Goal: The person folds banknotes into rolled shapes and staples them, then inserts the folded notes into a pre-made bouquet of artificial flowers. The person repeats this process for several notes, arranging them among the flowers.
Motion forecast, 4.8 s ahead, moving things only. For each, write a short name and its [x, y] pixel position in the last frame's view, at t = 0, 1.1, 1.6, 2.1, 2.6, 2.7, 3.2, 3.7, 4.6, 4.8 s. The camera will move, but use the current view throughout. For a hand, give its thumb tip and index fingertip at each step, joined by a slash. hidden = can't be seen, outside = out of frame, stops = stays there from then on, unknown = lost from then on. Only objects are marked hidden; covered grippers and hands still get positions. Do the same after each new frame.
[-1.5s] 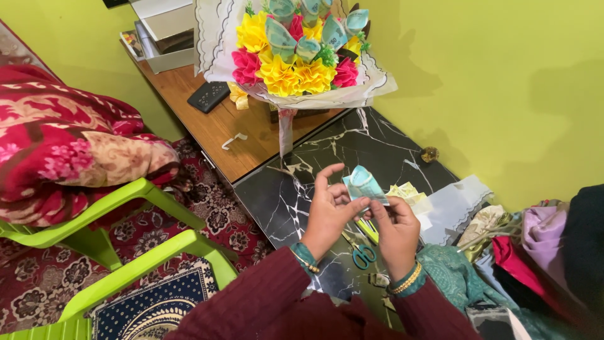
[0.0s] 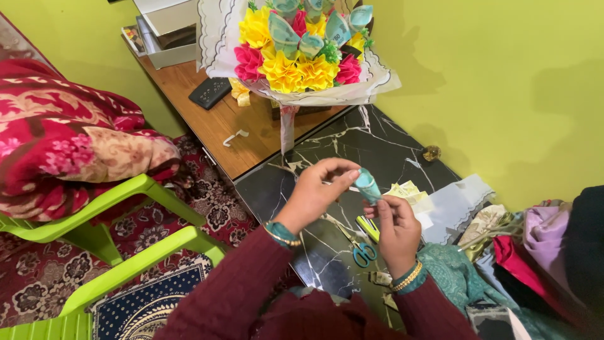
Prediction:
teal banknote: [367, 185] [358, 197] [361, 205] [366, 204] [367, 206] [368, 207] [382, 191] [381, 186] [377, 193] [374, 195]
left hand: [354, 176]/[359, 169] [360, 178]/[359, 171] [356, 179]/[367, 173] [369, 186]/[372, 181] [368, 191]/[379, 184] [368, 191]/[378, 185] [367, 180]/[371, 170] [368, 173]/[378, 162] [373, 182]/[385, 180] [371, 185]/[376, 180]
right hand: [381, 204]/[378, 198] [372, 204]/[367, 196] [369, 214]/[361, 213] [375, 210]/[362, 208] [387, 202]/[357, 203] [387, 201]/[360, 201] [385, 198]/[373, 191] [378, 198]/[375, 186] [371, 203]/[368, 188] [369, 205]/[366, 191]

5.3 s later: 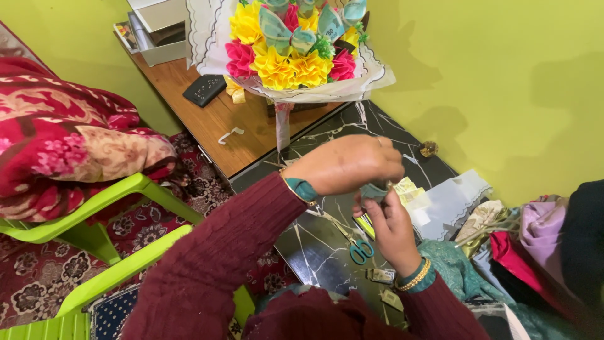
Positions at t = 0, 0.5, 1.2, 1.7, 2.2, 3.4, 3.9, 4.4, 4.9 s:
teal banknote: [373, 193] [397, 173] [379, 186] [371, 189] [372, 186] [374, 193] stops
left hand: [380, 183]/[387, 177] [370, 193]/[369, 181] [358, 190]/[363, 187] [353, 194]/[350, 183] [359, 205]/[355, 192] [357, 216]/[354, 203] [343, 205]/[336, 195] [359, 213]/[366, 196] [360, 216]/[354, 204]
right hand: [368, 203]/[364, 191] [384, 189]/[384, 170] [387, 174]/[384, 167] [381, 179]/[377, 177] [377, 177]/[378, 177] [378, 184]/[376, 181] stops

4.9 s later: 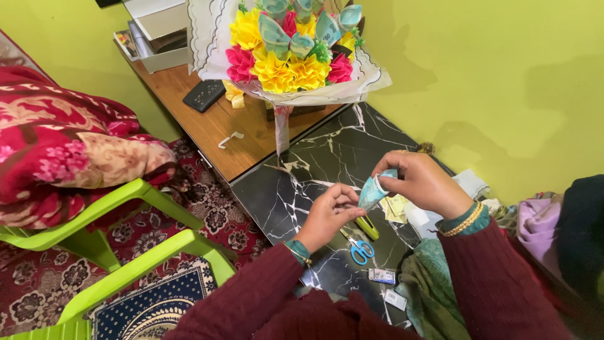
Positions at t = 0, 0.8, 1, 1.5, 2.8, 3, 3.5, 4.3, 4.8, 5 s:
teal banknote: [374, 191] [373, 198] [372, 196] [347, 169] [347, 173] [344, 175] [344, 174] [347, 174] [343, 171] [342, 174]
left hand: [360, 212]/[354, 201] [364, 214]/[362, 203] [370, 220]/[372, 214] [357, 191]/[355, 179] [338, 168]/[336, 155] [334, 168]/[335, 157] [337, 164]/[335, 161] [359, 194]/[350, 174] [345, 191]/[345, 187] [335, 198]/[341, 197]
right hand: [380, 181]/[377, 177] [374, 187]/[369, 180] [370, 184]/[367, 175] [368, 187]/[362, 176] [362, 195]/[362, 185] [361, 195]/[362, 186] [362, 194]/[363, 185] [362, 195]/[365, 189] [353, 199]/[357, 189] [376, 182]/[373, 168]

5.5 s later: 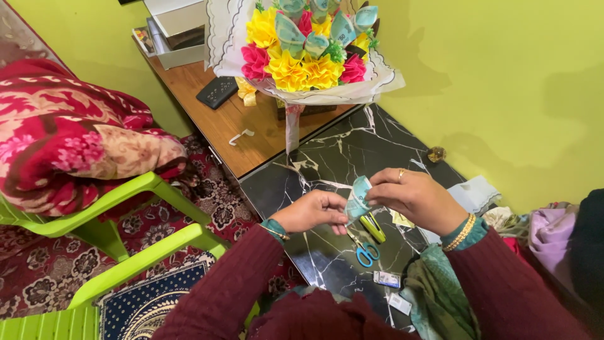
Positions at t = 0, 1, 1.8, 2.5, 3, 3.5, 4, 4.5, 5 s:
teal banknote: [359, 198] [360, 179] [361, 176] [367, 172] [368, 174] [370, 174] [366, 177] stops
left hand: [344, 217]/[354, 214] [355, 200]/[358, 188] [349, 183]/[350, 185] [346, 189]/[344, 186] [345, 189]/[342, 188] [354, 200]/[351, 197] [351, 194]/[351, 189] [352, 199]/[360, 191] [355, 201]/[361, 188]
right hand: [376, 206]/[371, 196] [366, 194]/[372, 187] [360, 193]/[370, 186] [365, 182]/[379, 179] [366, 182]/[382, 182] [367, 182]/[379, 181] [365, 184]/[376, 181] stops

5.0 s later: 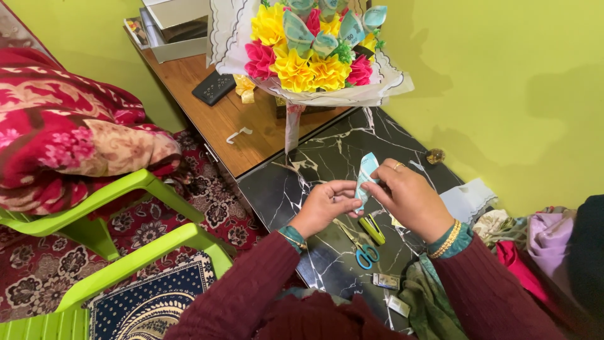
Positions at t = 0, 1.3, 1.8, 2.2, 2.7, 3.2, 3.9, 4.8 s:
teal banknote: [365, 179] [358, 174] [344, 172] [331, 168] [328, 170] [331, 170] [337, 174] [338, 173]
lime green stapler: [372, 229] [372, 229] [372, 229] [368, 224] [376, 209] [371, 213] [367, 210] [369, 206]
left hand: [356, 202]/[362, 188] [363, 197]/[363, 186] [352, 194]/[351, 182] [344, 185]/[343, 180] [342, 184]/[341, 180] [347, 185]/[345, 181] [352, 192]/[351, 183] [355, 191]/[352, 183]
right hand: [366, 187]/[376, 181] [365, 206]/[372, 197] [369, 210]/[375, 200] [364, 237]/[375, 221] [373, 220]/[370, 208] [362, 218]/[366, 198] [359, 216]/[363, 197] [362, 211]/[363, 195]

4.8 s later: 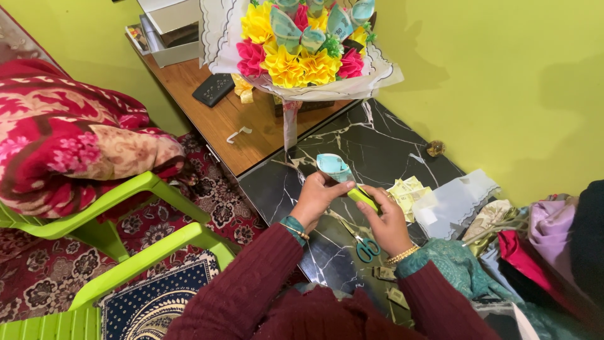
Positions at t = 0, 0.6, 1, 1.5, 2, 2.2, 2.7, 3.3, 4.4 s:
teal banknote: [335, 168] [333, 160] [333, 156] [335, 156] [319, 151] [309, 138] [210, 34] [221, 38] [232, 58]
lime green stapler: [363, 198] [363, 191] [364, 188] [361, 186] [363, 212] [357, 212] [347, 216] stops
left hand: [352, 185]/[349, 178] [353, 186]/[348, 169] [352, 184]/[347, 165] [349, 176]/[345, 161] [328, 167]/[326, 158] [319, 154]/[306, 130] [230, 52]/[191, 16] [237, 51]/[203, 13] [245, 72]/[222, 34]
right hand: [359, 205]/[360, 189] [356, 195]/[357, 180] [355, 193]/[356, 177] [356, 192]/[356, 179] [359, 217]/[365, 205] [355, 218]/[362, 208] [370, 176]/[372, 177] [255, 88]/[252, 64] [274, 104]/[255, 85]

